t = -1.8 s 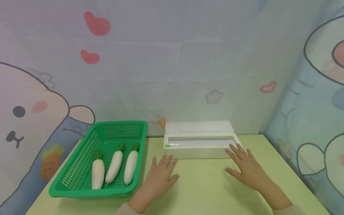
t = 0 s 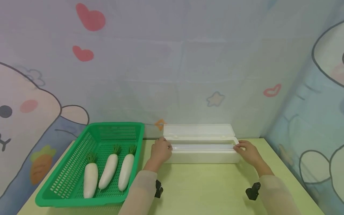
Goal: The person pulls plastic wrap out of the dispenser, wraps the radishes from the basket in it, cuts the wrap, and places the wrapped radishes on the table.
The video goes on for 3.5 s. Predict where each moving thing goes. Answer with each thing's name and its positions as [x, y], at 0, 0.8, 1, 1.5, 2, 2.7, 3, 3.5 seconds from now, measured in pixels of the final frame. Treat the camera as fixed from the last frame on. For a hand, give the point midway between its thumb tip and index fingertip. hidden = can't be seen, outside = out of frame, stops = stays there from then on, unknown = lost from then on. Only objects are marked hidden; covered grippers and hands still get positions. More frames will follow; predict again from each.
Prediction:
sheet of clear plastic wrap: hidden [203, 146] [203, 145] [202, 146] [202, 144] [203, 140] stops
left hand: [171, 146] [171, 141] [172, 141] [173, 140] [174, 139] [173, 131] [173, 129] [173, 128]
right hand: [230, 146] [230, 141] [229, 140] [227, 142] [228, 140] [230, 132] [232, 128] [234, 127]

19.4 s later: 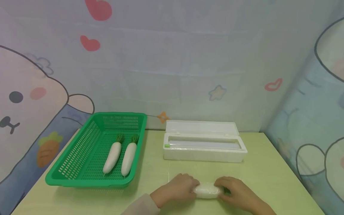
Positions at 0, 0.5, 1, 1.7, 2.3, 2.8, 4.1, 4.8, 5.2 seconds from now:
white radish with green leaves: [208, 191] [208, 188] [207, 182] [206, 177] [204, 173] [204, 173] [195, 174] stops
sheet of clear plastic wrap: [206, 177] [206, 175] [206, 171] [205, 167] [204, 165] [203, 165] [193, 168] stops
left hand: [193, 187] [192, 183] [191, 178] [189, 171] [187, 169] [188, 170] [170, 142] stops
right hand: [212, 185] [210, 182] [210, 177] [211, 173] [212, 169] [211, 169] [173, 143] [168, 144] [171, 145]

